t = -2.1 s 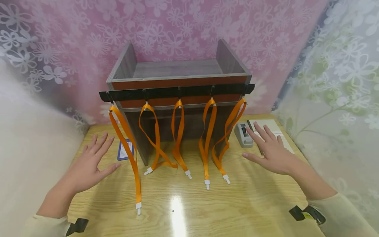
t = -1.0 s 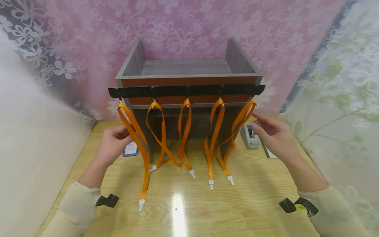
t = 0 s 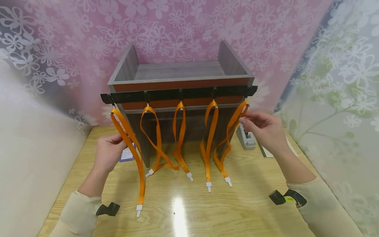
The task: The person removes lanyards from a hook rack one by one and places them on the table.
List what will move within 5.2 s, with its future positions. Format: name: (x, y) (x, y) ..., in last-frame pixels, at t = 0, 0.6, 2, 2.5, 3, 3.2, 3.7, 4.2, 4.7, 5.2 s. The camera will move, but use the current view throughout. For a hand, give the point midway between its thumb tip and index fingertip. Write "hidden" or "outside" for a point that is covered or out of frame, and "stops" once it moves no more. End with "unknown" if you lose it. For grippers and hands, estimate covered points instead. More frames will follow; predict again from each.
orange lanyard: (230, 137) (229, 136) (299, 120) (309, 130) (319, 141) (310, 144) (290, 155) (278, 170) (271, 177) (264, 180)
right hand: (245, 120) (249, 110) (336, 86) unknown

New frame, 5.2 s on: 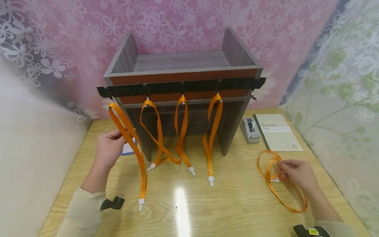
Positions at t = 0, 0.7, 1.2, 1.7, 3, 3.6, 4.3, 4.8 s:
orange lanyard: (211, 136) (211, 136) (211, 136) (211, 136) (211, 136) (212, 136) (210, 134) (222, 129)
right hand: (280, 163) (280, 163) (282, 155) (277, 145) (235, 129) (219, 127) (211, 129) (223, 130)

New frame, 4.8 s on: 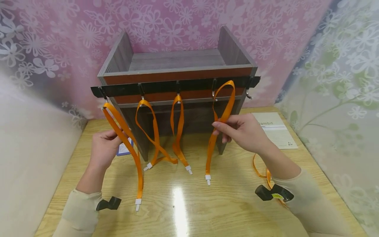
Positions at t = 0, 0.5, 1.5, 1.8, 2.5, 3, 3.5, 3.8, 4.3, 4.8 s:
orange lanyard: (218, 128) (242, 119) (275, 138) (264, 148) (242, 170) (236, 180) (234, 182) stops
right hand: (219, 129) (242, 125) (276, 147) (266, 158) (252, 177) (247, 187) (244, 182) (246, 180) (252, 171) (254, 162)

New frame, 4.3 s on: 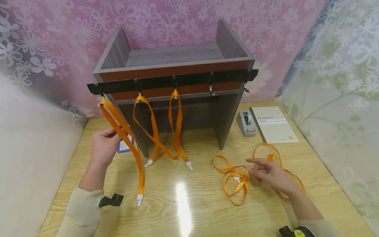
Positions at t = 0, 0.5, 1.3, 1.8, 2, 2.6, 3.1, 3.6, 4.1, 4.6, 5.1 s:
orange lanyard: (177, 129) (177, 129) (177, 129) (177, 129) (177, 129) (177, 129) (176, 129) (180, 125) (188, 119) (199, 122) (209, 140)
right hand: (252, 166) (254, 157) (234, 143) (215, 137) (208, 134) (184, 129) (175, 130) (179, 129) (188, 127) (200, 133) (211, 154)

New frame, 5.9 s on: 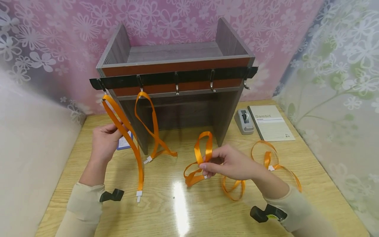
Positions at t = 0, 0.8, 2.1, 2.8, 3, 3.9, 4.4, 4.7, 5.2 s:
orange lanyard: (201, 161) (195, 176) (193, 179) stops
left hand: (133, 122) (133, 123) (133, 123) (133, 123) (133, 122) (132, 123) (127, 133) (120, 135) (139, 132)
right hand: (206, 170) (212, 186) (211, 176) (214, 149) (214, 141) (224, 124) (234, 110) (231, 109) (231, 111)

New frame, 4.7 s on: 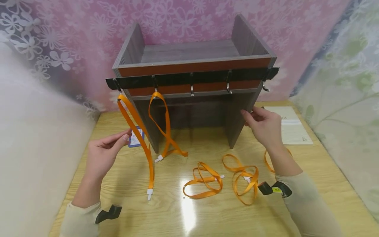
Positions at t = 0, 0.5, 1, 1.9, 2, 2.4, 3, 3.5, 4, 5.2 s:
orange lanyard: (166, 131) (166, 131) (166, 131) (167, 130) (167, 130) (164, 130) (161, 141) (159, 153) (158, 157) (168, 176)
left hand: (133, 134) (152, 132) (169, 129) (175, 132) (175, 132) (171, 130) (170, 143) (169, 156) (167, 160) (169, 176)

